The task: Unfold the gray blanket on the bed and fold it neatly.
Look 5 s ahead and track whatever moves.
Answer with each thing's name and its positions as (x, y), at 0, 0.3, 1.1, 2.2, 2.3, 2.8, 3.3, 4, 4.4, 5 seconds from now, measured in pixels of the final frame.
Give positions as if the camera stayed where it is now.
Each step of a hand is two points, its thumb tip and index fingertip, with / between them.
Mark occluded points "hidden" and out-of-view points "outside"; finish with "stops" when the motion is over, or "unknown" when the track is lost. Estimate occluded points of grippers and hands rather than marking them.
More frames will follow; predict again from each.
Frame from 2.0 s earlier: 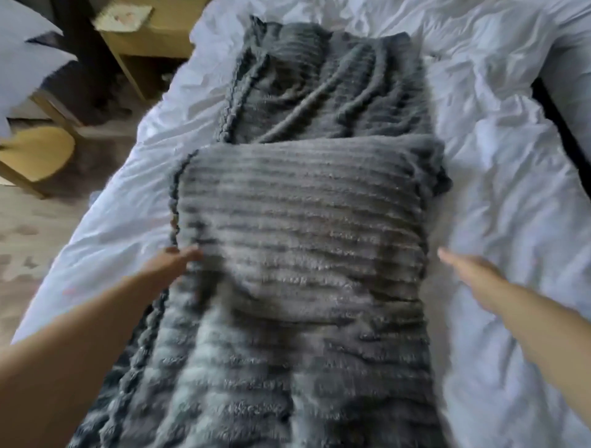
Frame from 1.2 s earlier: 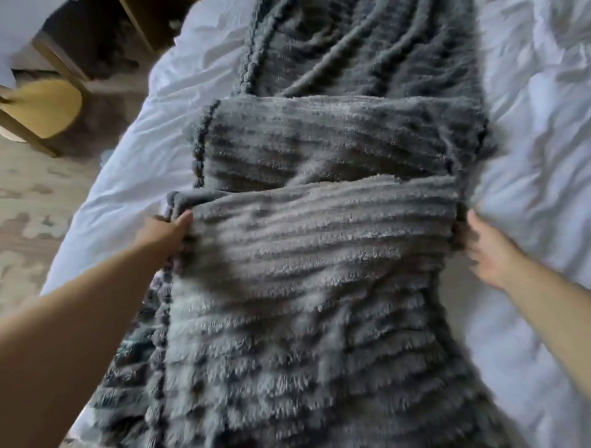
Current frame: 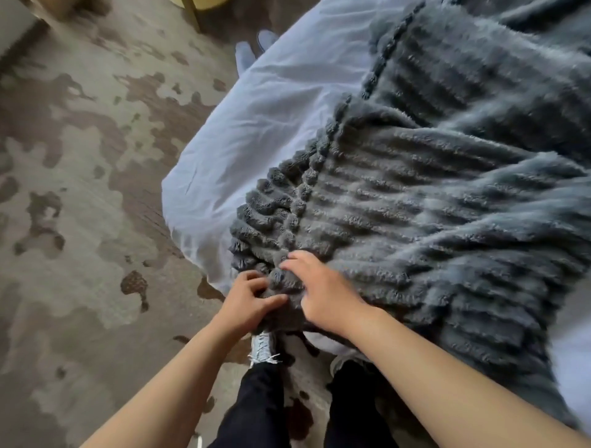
gray ribbed blanket: (443, 162) (434, 169) (514, 162) hidden hidden outside (475, 303) (451, 194) (445, 203) (516, 296)
left hand: (284, 296)/(273, 297) (261, 291)/(256, 280) (216, 274)/(221, 280) outside/(25, 331) outside/(23, 334) (95, 266)/(99, 262) (74, 345)/(139, 342) (202, 282)/(203, 283) (227, 328)/(230, 325) (170, 407)/(176, 414)
right hand: (310, 289)/(280, 260) (290, 296)/(274, 285) (262, 276)/(275, 264) (30, 335)/outside (41, 293)/outside outside (61, 282)/(33, 275) (391, 343)/(377, 319) outside/(498, 443) outside

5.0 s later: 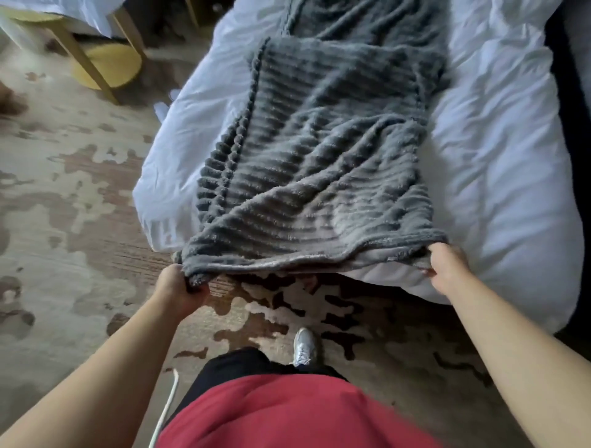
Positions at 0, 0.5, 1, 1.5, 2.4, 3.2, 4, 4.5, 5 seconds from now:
gray ribbed blanket: (328, 125) (342, 115) (325, 223) (338, 235) (318, 252) (300, 292) (319, 212) (340, 144) (339, 156)
left hand: (192, 266)/(196, 256) (105, 210)/(106, 205) (102, 309)/(115, 309) (134, 384)/(142, 365) (71, 392)/(75, 372) (61, 429)/(58, 439) (146, 281)/(148, 283) (216, 154)/(229, 154) (220, 209)/(220, 206)
right hand: (423, 248)/(420, 235) outside outside outside outside outside (501, 366)/(517, 352) (450, 185)/(444, 184) (423, 227)/(427, 225)

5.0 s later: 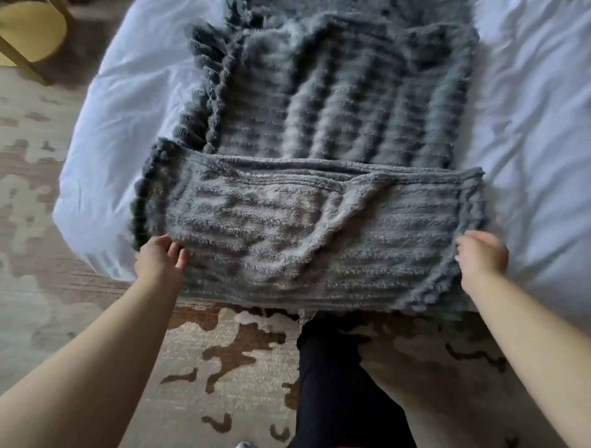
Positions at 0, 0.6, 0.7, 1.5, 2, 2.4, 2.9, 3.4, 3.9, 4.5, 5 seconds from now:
gray ribbed blanket: (332, 143) (319, 181) (318, 179) (345, 184) (348, 259) (342, 264) (326, 321) (332, 255) (345, 110) (333, 144) (332, 146)
left hand: (171, 239)/(172, 233) (202, 262)/(218, 261) (198, 263)/(211, 259) outside/(10, 342) outside/(69, 432) outside/(73, 443) outside outside/(66, 434) (127, 140)/(136, 148) (186, 248)/(202, 267) (162, 224)/(180, 214)
right hand: (455, 239)/(458, 233) (427, 298)/(410, 300) (430, 296)/(415, 293) outside outside outside outside outside (556, 171)/(522, 179) (448, 283)/(434, 300) (499, 271)/(481, 263)

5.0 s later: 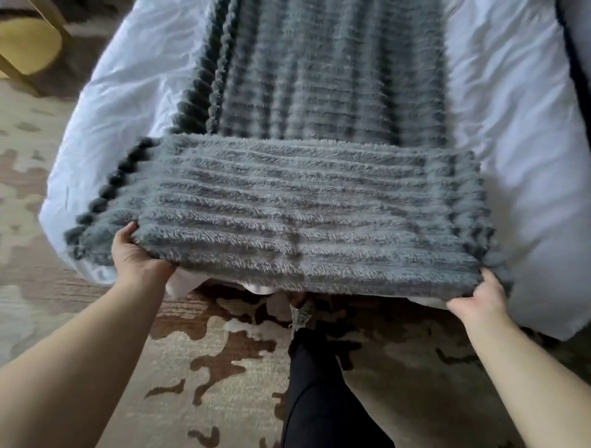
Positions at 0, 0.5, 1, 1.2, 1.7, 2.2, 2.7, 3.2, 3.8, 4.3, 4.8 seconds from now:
gray ribbed blanket: (314, 148) (313, 146) (300, 284) (298, 269) (318, 170) (313, 184) (313, 184) (313, 193) (317, 202) (307, 282) (320, 186)
left hand: (147, 216)/(166, 209) (42, 292)/(63, 270) outside outside/(48, 443) (89, 192)/(110, 190) (150, 241)/(156, 239) (172, 290)/(177, 307) (178, 268)/(197, 265) (82, 321)/(95, 307) (68, 414)/(82, 390) (112, 188)/(106, 189)
right hand: (473, 262)/(457, 255) (589, 351)/(568, 330) outside outside (544, 236)/(513, 234) (444, 253)/(432, 250) (417, 307)/(404, 312) (427, 297)/(412, 285) (546, 361)/(539, 354) outside (545, 233)/(538, 224)

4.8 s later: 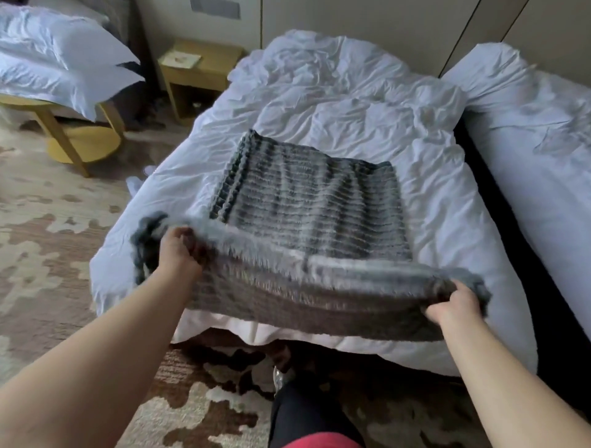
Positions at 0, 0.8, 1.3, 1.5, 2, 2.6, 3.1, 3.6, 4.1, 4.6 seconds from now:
gray ribbed blanket: (309, 245) (308, 221) (304, 236) (303, 240) (302, 243) (298, 268) (310, 233) (310, 233) (312, 239) (313, 241)
left hand: (194, 230)/(194, 229) (218, 257)/(221, 255) (212, 263)/(223, 280) (216, 258)/(223, 264) (205, 259)/(216, 261) (187, 276)/(199, 277) (237, 177)/(240, 176) (253, 202)/(256, 205) (286, 181)/(283, 167) (290, 172)/(283, 171)
right hand: (440, 275)/(436, 270) (392, 288)/(387, 300) (386, 302)/(378, 309) (387, 298)/(378, 297) (408, 297)/(399, 294) (411, 332)/(404, 326) (406, 202)/(407, 201) (381, 226)/(382, 222) (328, 177)/(336, 181) (333, 180)/(341, 182)

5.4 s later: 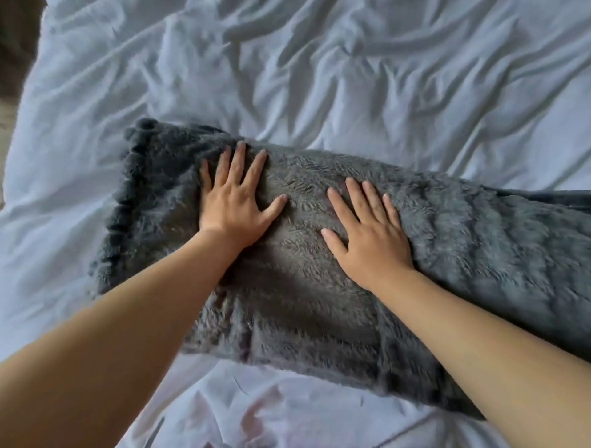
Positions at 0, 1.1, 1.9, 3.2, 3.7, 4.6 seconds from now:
gray ribbed blanket: (346, 268) (346, 268) (346, 268) (351, 254) (371, 275) (281, 249)
left hand: (286, 194)/(262, 148) (349, 198)/(333, 157) (437, 215)/(424, 175) (470, 330)/(450, 283) (566, 309)/(552, 289) (352, 256)/(259, 195)
right hand: (325, 226)/(332, 185) (356, 213)/(356, 177) (505, 218)/(517, 189) outside/(556, 318) outside (288, 327)/(271, 289)

